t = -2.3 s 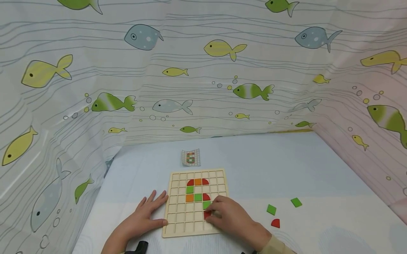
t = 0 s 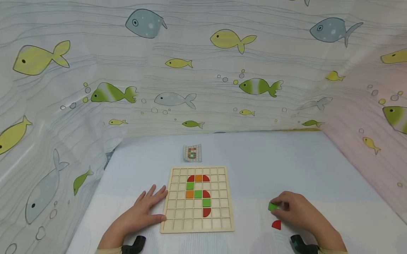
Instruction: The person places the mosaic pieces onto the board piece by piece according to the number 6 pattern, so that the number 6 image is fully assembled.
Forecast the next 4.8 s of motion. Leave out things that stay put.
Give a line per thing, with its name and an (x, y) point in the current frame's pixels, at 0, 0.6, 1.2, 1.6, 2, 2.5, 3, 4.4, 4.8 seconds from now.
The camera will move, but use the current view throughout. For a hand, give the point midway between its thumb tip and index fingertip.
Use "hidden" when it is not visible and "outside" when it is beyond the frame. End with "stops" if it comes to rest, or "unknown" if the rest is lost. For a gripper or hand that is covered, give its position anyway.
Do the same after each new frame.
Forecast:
green square mosaic tile: (273, 206) (271, 206) (252, 199) (232, 198) (217, 205) (204, 208) (198, 213) stops
right hand: (268, 211) (267, 209) (248, 203) (228, 202) (213, 208) (200, 210) (195, 216) (229, 215) (249, 212)

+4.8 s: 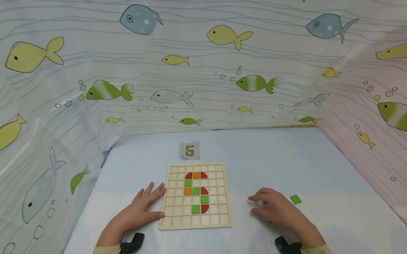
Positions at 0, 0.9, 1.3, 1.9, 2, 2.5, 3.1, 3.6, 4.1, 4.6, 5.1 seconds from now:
red quarter-circle mosaic tile: (271, 222) (271, 214) (264, 210) (262, 206) (262, 206) (250, 203) (218, 200) (196, 204) (186, 210) stops
right hand: (247, 208) (264, 218) (259, 214) (259, 210) (259, 210) (247, 206) (215, 202) (191, 206) (181, 212) stops

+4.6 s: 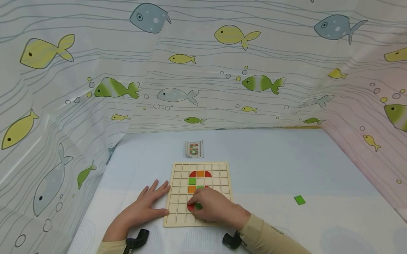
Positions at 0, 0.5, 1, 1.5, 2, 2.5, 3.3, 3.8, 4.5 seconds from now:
green square mosaic tile: (300, 200) (300, 200) (300, 200) (300, 200) (300, 200) (300, 200) (302, 197) (300, 197) (264, 188)
right hand: (185, 210) (187, 210) (195, 203) (228, 193) (258, 188) (281, 183) (295, 198) (294, 200) (260, 192)

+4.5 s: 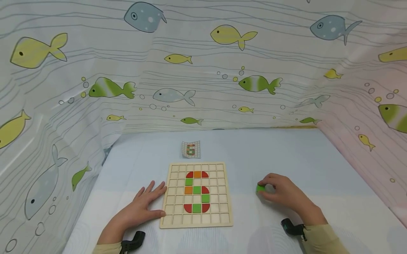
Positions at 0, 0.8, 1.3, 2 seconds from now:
green square mosaic tile: (261, 188) (214, 189) (196, 195) hidden
right hand: (256, 192) (209, 192) (190, 198) unknown

